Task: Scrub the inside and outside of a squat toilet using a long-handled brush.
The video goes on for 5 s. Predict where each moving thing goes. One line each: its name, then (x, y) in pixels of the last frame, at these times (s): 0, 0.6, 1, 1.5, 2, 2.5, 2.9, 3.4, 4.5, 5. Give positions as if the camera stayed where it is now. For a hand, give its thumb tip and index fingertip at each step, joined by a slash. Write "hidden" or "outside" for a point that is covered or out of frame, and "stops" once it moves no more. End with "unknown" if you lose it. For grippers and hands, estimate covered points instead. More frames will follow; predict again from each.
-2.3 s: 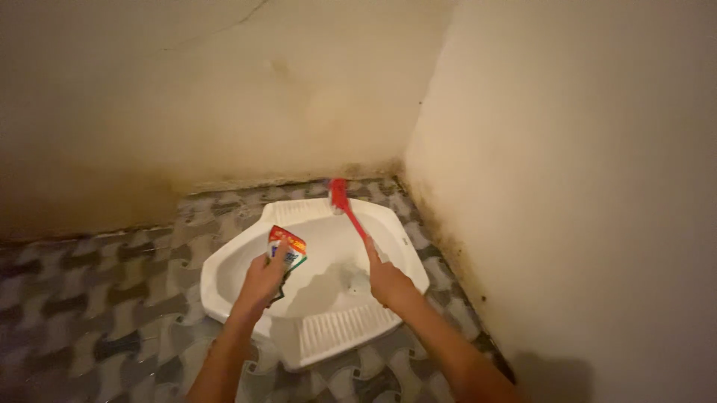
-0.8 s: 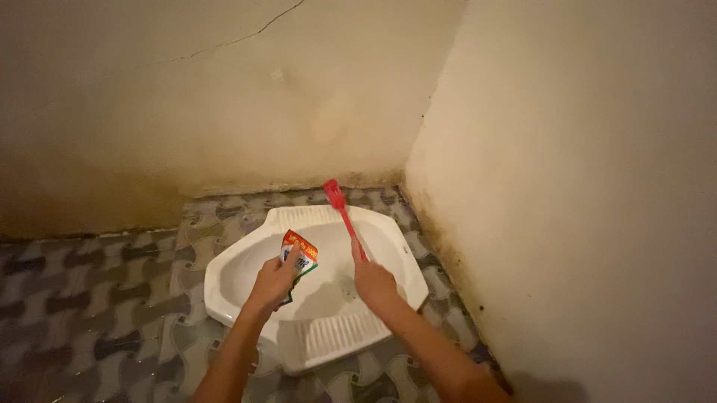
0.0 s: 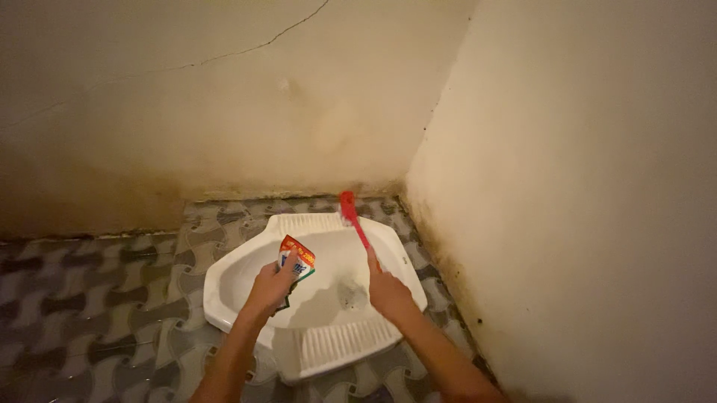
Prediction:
red long-handled scrub brush: (361, 232) (363, 227) (368, 235) (379, 237) (381, 230) (379, 230) (390, 251) (401, 250) (397, 240) (402, 236)
red and white detergent pouch: (295, 262) (291, 261) (292, 262) (301, 261) (307, 259) (331, 263) (325, 267) (331, 266) (350, 266) (353, 266)
left hand: (295, 251)/(295, 282) (290, 251)/(291, 280) (291, 251)/(291, 280) (300, 250)/(298, 281) (308, 248)/(308, 278) (331, 253)/(324, 286) (325, 257)/(318, 290) (330, 255)/(328, 286) (352, 254)/(349, 285) (355, 256)/(353, 287)
right hand: (382, 298)/(376, 254) (377, 278)/(374, 240) (389, 288)/(383, 246) (403, 288)/(396, 247) (386, 250)/(392, 237) (388, 248)/(389, 242) (410, 274)/(410, 271) (413, 269)/(414, 266) (411, 262)/(407, 256) (417, 256)/(416, 246)

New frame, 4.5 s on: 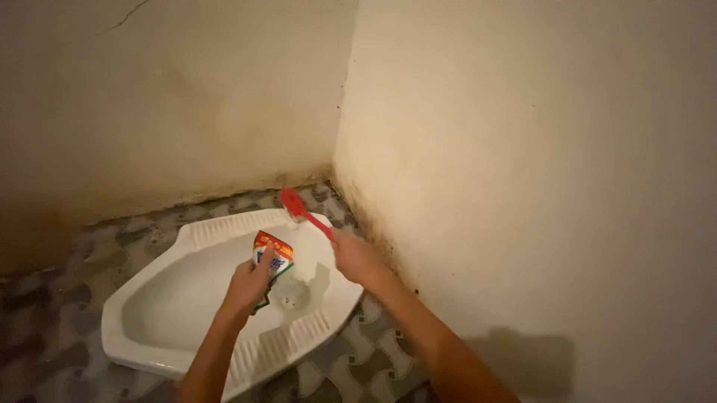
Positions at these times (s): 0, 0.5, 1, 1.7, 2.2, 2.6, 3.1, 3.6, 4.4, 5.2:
red long-handled scrub brush: (317, 224) (321, 219) (321, 211) (335, 223) (334, 221) (348, 236) (354, 252) (344, 235) (338, 246) (336, 227)
red and white detergent pouch: (272, 259) (275, 259) (277, 260) (286, 259) (287, 259) (288, 260) (298, 264) (290, 262) stops
left hand: (272, 247)/(274, 278) (275, 248)/(279, 280) (277, 249)/(281, 280) (286, 248)/(289, 279) (286, 250)/(287, 279) (290, 251)/(289, 281) (298, 253)/(295, 283) (290, 252)/(291, 282) stops
right hand: (334, 243)/(331, 238) (339, 236)/(337, 227) (336, 233)/(338, 228) (352, 247)/(351, 240) (349, 244)/(347, 224) (372, 267)/(369, 242) (376, 287)/(373, 265) (361, 266)/(361, 247) (363, 280)/(359, 258) (353, 249)/(350, 231)

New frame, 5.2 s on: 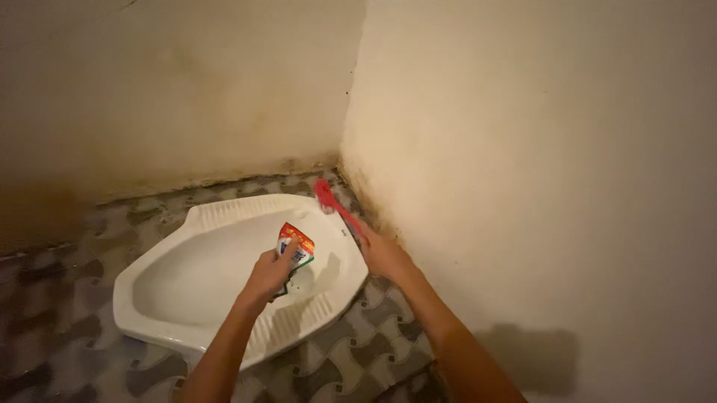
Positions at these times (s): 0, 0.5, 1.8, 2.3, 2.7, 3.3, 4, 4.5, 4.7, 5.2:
red long-handled scrub brush: (345, 216) (353, 213) (304, 202) (320, 209) (348, 231) (375, 247) (382, 257) (385, 281) (377, 257) (387, 276)
red and white detergent pouch: (294, 250) (288, 251) (266, 249) (273, 247) (293, 250) (307, 253) (304, 265) (306, 268) (310, 272) (302, 278)
left hand: (295, 241)/(294, 269) (289, 241)/(289, 269) (266, 239)/(269, 269) (273, 237)/(275, 267) (296, 241)/(297, 269) (311, 246)/(307, 274) (306, 258)/(303, 285) (309, 260)/(307, 291) (313, 268)/(306, 300) (306, 270)/(299, 303)
right hand: (361, 238)/(359, 220) (369, 235)/(368, 220) (319, 232)/(317, 210) (336, 237)/(335, 218) (366, 257)/(363, 234) (402, 281)/(397, 260) (405, 301)/(401, 271) (413, 336)/(412, 300) (400, 301)/(397, 274) (415, 333)/(409, 299)

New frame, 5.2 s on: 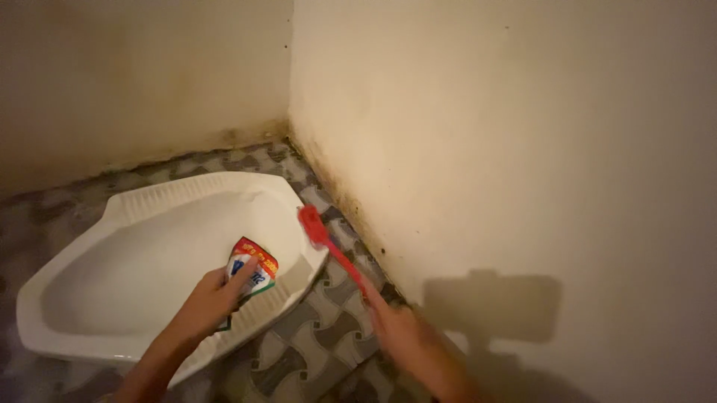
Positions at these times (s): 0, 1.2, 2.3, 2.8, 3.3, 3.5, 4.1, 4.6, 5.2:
red long-handled scrub brush: (343, 261) (359, 287) (342, 299) (327, 301) (316, 287) (312, 282) (312, 291) (308, 294) (314, 314)
red and white detergent pouch: (250, 271) (252, 280) (206, 352) (212, 344) (243, 330) (231, 340) (221, 347) (202, 349) (199, 353)
left hand: (253, 262)/(249, 298) (257, 270)/(254, 309) (206, 345)/(210, 367) (211, 343)/(219, 362) (242, 327)/(256, 346) (230, 336)/(237, 362) (218, 343)/(226, 374) (202, 341)/(216, 359) (197, 347)/(207, 361)
right hand: (373, 318)/(367, 283) (393, 353)/(387, 314) (382, 346)/(371, 310) (397, 374)/(380, 338) unknown

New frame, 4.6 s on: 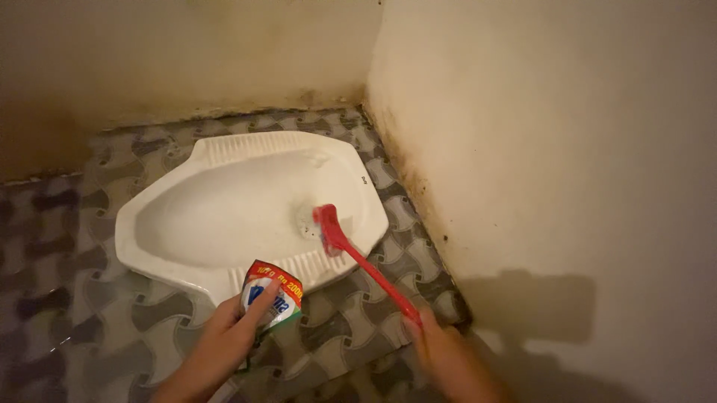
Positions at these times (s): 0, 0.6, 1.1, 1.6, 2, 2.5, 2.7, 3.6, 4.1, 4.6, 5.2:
red long-handled scrub brush: (366, 265) (367, 285) (363, 262) (367, 220) (337, 233) (330, 228) (364, 256) (359, 247) (353, 251) (351, 251) (347, 262)
red and white detergent pouch: (269, 298) (264, 300) (306, 302) (350, 241) (359, 272) (359, 274) (338, 296) (301, 300) (289, 298) (294, 302) (288, 293)
left hand: (271, 291)/(279, 310) (265, 296)/(270, 310) (303, 299)/(304, 318) (352, 243)/(345, 275) (368, 266)/(361, 291) (366, 264)/(367, 290) (344, 285)/(351, 307) (302, 292)/(305, 317) (292, 293)/(296, 319) (294, 295)/(302, 316) (289, 289)/(299, 305)
right hand: (410, 326)/(421, 327) (407, 353)/(421, 346) (403, 318)/(418, 313) (402, 306)/(388, 253) (382, 300)/(381, 295) (393, 310)/(389, 297) (413, 322)/(388, 263) (408, 322)/(385, 266) (399, 327)/(379, 273) (404, 325)/(381, 267) (406, 336)/(374, 274)

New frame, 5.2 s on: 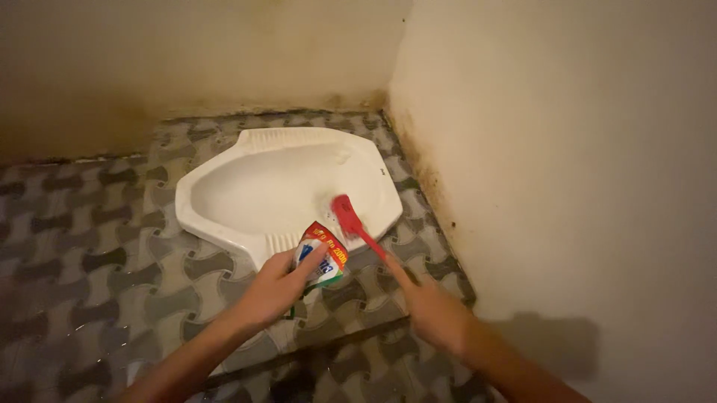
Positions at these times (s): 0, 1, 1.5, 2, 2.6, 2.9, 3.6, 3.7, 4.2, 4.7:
red long-handled scrub brush: (370, 241) (383, 252) (375, 247) (377, 250) (374, 246) (368, 239) (371, 249) (368, 241) stops
left hand: (322, 252)/(328, 269) (322, 249)/(314, 282) (326, 250)/(324, 279) (326, 251)/(322, 280) (322, 251)/(324, 276) (328, 250)/(332, 274) (326, 254)/(327, 278) (327, 254)/(326, 280) (331, 254)/(331, 276) (329, 254)/(326, 284)
right hand: (418, 309)/(393, 253) (431, 324)/(405, 262) (417, 315)/(397, 261) (422, 323)/(400, 269) (425, 316)/(400, 265) (418, 306)/(391, 253) (412, 311)/(387, 256) (404, 297)/(382, 248) (398, 308)/(381, 252) (403, 311)/(384, 254)

